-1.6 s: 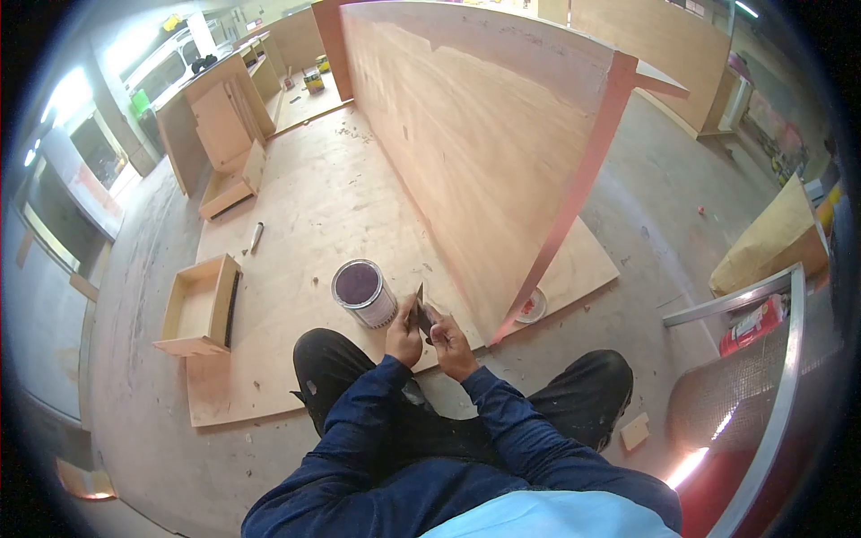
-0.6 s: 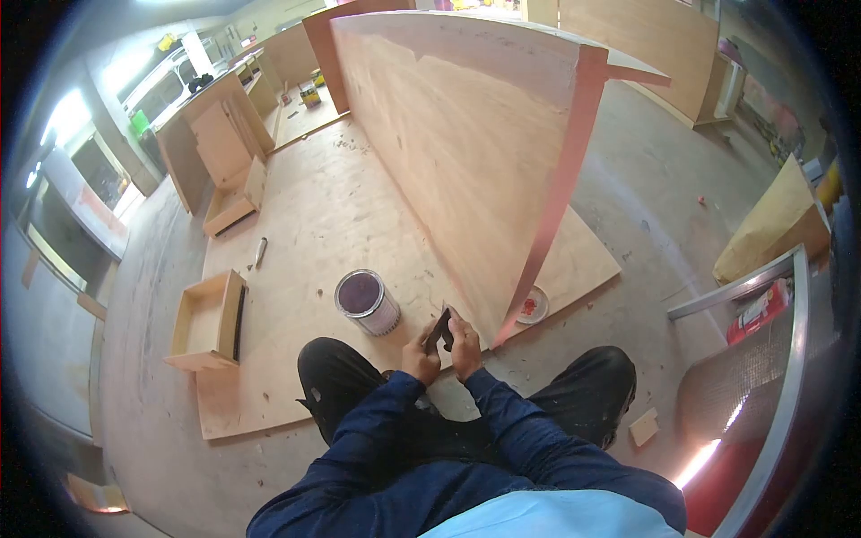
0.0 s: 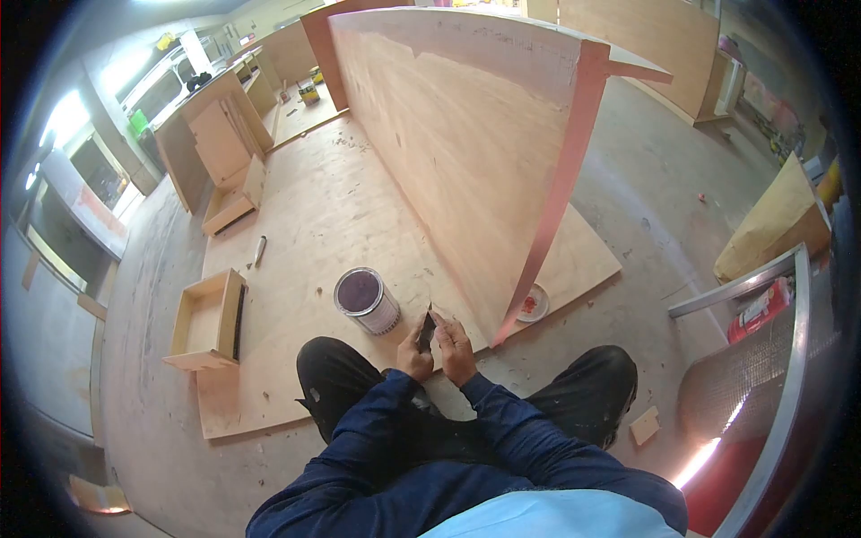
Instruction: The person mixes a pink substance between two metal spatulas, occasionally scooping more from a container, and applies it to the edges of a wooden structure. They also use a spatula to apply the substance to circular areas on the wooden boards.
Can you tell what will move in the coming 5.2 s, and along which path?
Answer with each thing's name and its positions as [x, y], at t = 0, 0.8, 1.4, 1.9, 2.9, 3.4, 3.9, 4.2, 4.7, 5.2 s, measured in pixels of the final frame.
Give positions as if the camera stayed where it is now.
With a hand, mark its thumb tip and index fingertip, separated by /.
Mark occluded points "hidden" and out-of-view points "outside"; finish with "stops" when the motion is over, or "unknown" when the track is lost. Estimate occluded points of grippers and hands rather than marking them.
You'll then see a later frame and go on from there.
dark metal spatula: [426, 328] [420, 325] [421, 324] [419, 324] [388, 310] [392, 309] [401, 314] [425, 341] [386, 312] [396, 316]
left hand: [427, 341]/[424, 315] [427, 340]/[421, 318] [425, 340]/[419, 317] [423, 341]/[421, 314] [381, 317]/[385, 310] [379, 311]/[381, 310] [393, 319]/[393, 316] [422, 336]/[422, 332] [376, 316]/[378, 311] [388, 319]/[386, 317]
right hand: [438, 331]/[432, 316] [426, 338]/[420, 321] [427, 338]/[421, 321] [435, 332]/[427, 316] [418, 342]/[410, 322] [411, 349]/[403, 333] [417, 338]/[409, 323] [428, 322]/[424, 307] [413, 349]/[405, 334] [413, 354]/[408, 341]

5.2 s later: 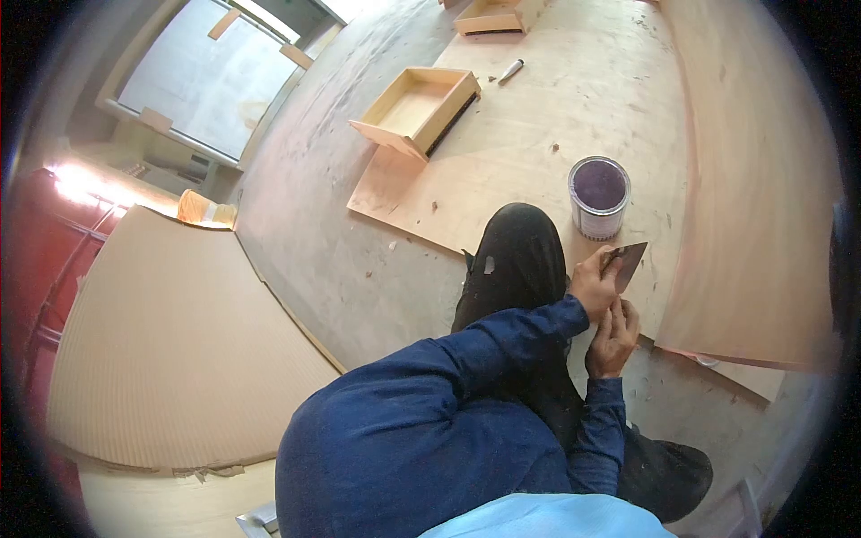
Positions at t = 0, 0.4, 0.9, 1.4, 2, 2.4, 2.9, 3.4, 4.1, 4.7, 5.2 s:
dark metal spatula: [627, 262] [624, 301] [596, 239] [590, 300] [614, 253] [619, 293] [607, 269] [613, 256] [615, 246] [621, 242] [610, 275]
shiny metal spatula: hidden hidden [615, 294] [628, 308] [632, 302] [640, 296] [661, 284] [641, 290] [639, 275] [641, 291] [633, 293]
left hand: [620, 259]/[617, 252] [621, 301]/[624, 294] [594, 238]/[609, 249] [612, 276]/[626, 289] [612, 258]/[612, 241] [616, 288]/[622, 265] [606, 264]/[613, 255] [614, 253]/[615, 236] [616, 247]/[617, 232] [629, 238]/[625, 221] [615, 250]/[616, 246]
right hand: [609, 312]/[615, 294] [639, 305]/[645, 286] [609, 327]/[618, 301] [613, 329]/[624, 305] [655, 297]/[658, 295] [651, 297]/[647, 304] [658, 294]/[659, 300] [633, 288]/[639, 284] [635, 282]/[641, 268] [633, 307]/[637, 284] [628, 321]/[630, 293]

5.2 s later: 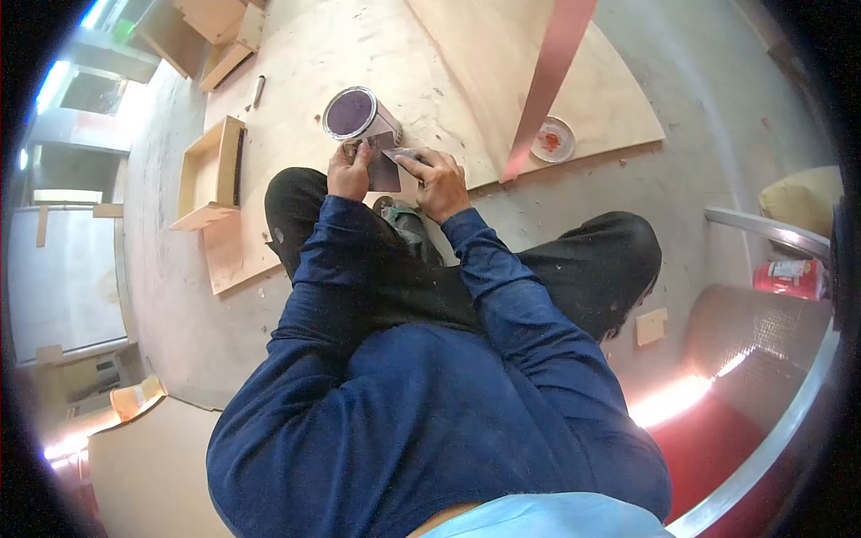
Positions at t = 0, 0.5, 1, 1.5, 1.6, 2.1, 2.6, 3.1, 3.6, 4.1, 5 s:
dark metal spatula: [379, 161] [354, 157] [365, 162] [358, 161] [350, 163] [346, 163] [352, 168] [349, 172] [366, 175] [365, 177] [361, 168]
shiny metal spatula: [402, 155] [431, 148] [448, 160] [414, 162] [401, 149] [381, 158] [366, 176] [406, 180] [383, 167] [384, 159] [411, 170]
left hand: [364, 141]/[366, 138] [333, 146]/[340, 144] [340, 150]/[345, 148] [341, 155]/[339, 151] [336, 157]/[334, 154] [333, 159]/[330, 157] [335, 161]/[332, 159] [334, 164]/[334, 165] [348, 166]/[348, 163] [348, 167]/[346, 167] [339, 161]/[345, 161]
right hand: [421, 177]/[398, 157] [444, 141]/[451, 131] [456, 151]/[470, 147] [419, 170]/[420, 156] [406, 164]/[408, 150] [385, 170]/[386, 157] [392, 184]/[384, 175] [415, 189]/[410, 179] [393, 179]/[389, 166] [397, 171]/[390, 155] [429, 164]/[432, 153]

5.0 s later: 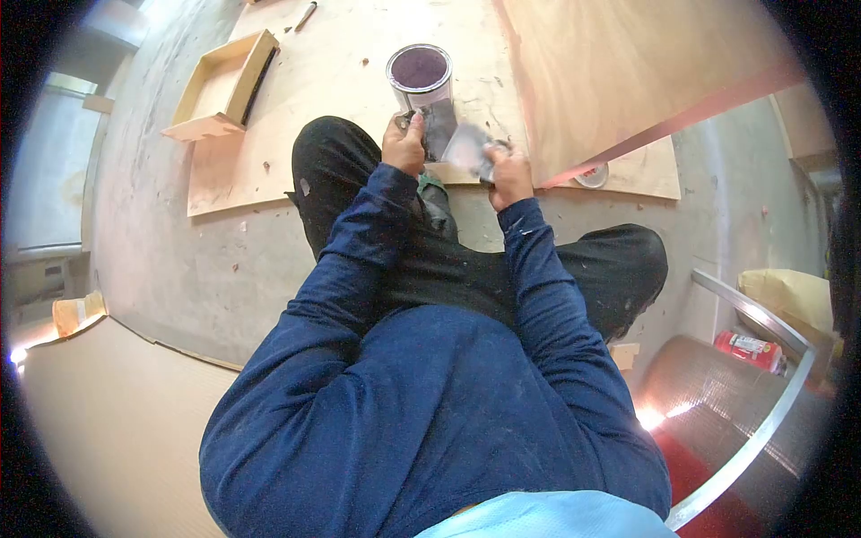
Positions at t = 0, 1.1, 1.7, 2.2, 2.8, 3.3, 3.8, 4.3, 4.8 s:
dark metal spatula: [433, 129] [435, 109] outside [399, 15] [420, 43] [417, 39] [391, 64] [611, 18] [228, 237]
shiny metal spatula: [471, 149] [490, 179] [524, 231] [507, 213] [496, 194] [491, 206] [512, 267] [738, 341] [708, 431]
open can of purple-pink putty: [420, 79] [420, 79] [420, 79] [420, 79] [429, 84] [423, 77] [426, 105] [611, 212] [261, 424]
left hand: [414, 113]/[417, 116] [413, 107]/[413, 95] outside [436, 59]/[390, 28] [447, 80]/[421, 56] [445, 85]/[417, 58] [439, 116]/[393, 73] [635, 244]/[608, 28] [230, 410]/[90, 369]
right hand: [492, 150]/[497, 140] [490, 171]/[490, 167] [528, 233]/[524, 222] [513, 221]/[510, 213] [498, 201]/[496, 195] [494, 206]/[494, 204] [523, 261]/[528, 276] [752, 347]/[733, 355] [732, 433]/[703, 435]

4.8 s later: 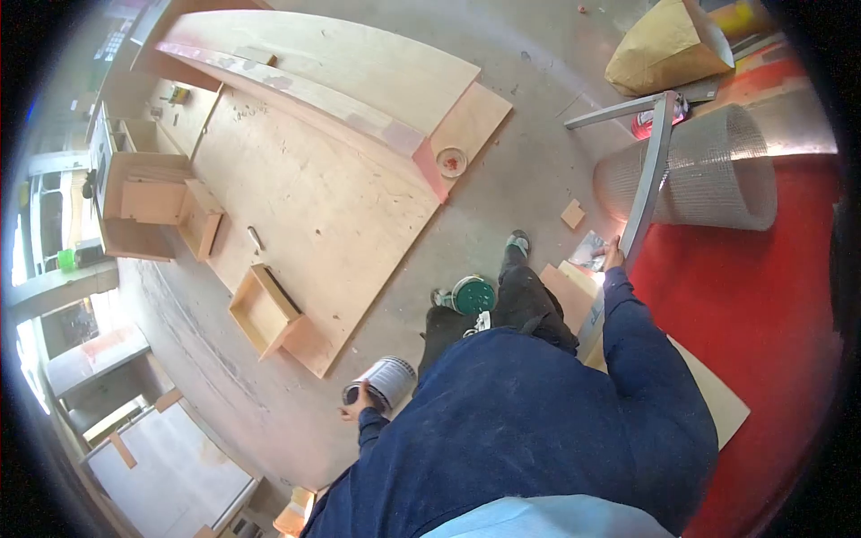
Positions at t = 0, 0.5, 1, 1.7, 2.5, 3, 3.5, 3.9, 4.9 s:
dark metal spatula: [341, 356] [347, 404] [388, 419] [386, 395] [448, 380] [452, 370] [465, 350] [491, 335] [565, 288]
shiny metal spatula: [589, 250] [569, 238] [605, 170] [596, 157] [623, 107] [599, 82] [578, 44] [606, 9] [573, 3]
open can of purple-pink putty: [381, 386] [384, 386] [423, 385] [426, 374] [491, 343] [494, 338] [503, 303] [548, 266] [575, 230]
left hand: [365, 382]/[337, 410] [386, 385]/[350, 406] [413, 386]/[383, 421] [436, 368]/[395, 396] [484, 333]/[447, 381] [504, 326]/[461, 370] [507, 286]/[476, 347] [539, 259]/[530, 331] [578, 214]/[570, 288]
right hand: [617, 233]/[593, 253] [583, 217]/[575, 240] [617, 143]/[608, 170] [602, 131]/[600, 157] [630, 84]/[626, 106] [603, 55]/[601, 78] [582, 18]/[579, 42] outside/[606, 9] outside/[569, 2]

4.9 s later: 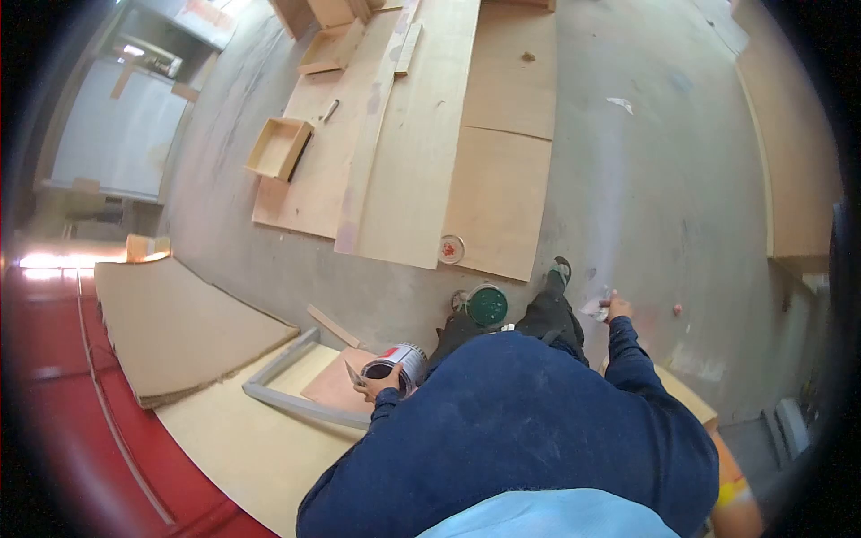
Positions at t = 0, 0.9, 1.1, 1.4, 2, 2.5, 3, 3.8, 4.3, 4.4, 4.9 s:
dark metal spatula: [354, 374] [411, 380] [406, 368] [425, 361] [492, 388] [432, 402] [421, 379] [470, 311] [478, 354] [474, 359] [453, 371]
shiny metal spatula: [597, 307] [616, 257] [621, 246] [616, 206] [620, 162] [604, 197] [619, 204] [650, 240] [643, 199] [637, 201] [608, 186]
open can of purple-pink putty: [396, 367] [451, 370] [447, 364] [468, 346] [522, 349] [476, 383] [470, 365] [518, 298] [520, 335] [515, 343] [493, 353]
left hand: [400, 366]/[358, 377] [457, 370]/[412, 381] [459, 366]/[411, 370] [479, 350]/[427, 365] [522, 347]/[479, 387] [474, 380]/[430, 405] [477, 357]/[419, 383] [529, 297]/[466, 312] [533, 330]/[475, 354] [531, 338]/[472, 363] [506, 351]/[457, 372]
right hand: [613, 289]/[599, 302] [630, 236]/[622, 251] [628, 228]/[626, 243] [621, 193]/[623, 207] [617, 145]/[622, 162] [607, 179]/[605, 197] [623, 188]/[621, 204] [666, 230]/[662, 245] [648, 181]/[644, 199] [642, 183]/[640, 201] [608, 171]/[608, 188]

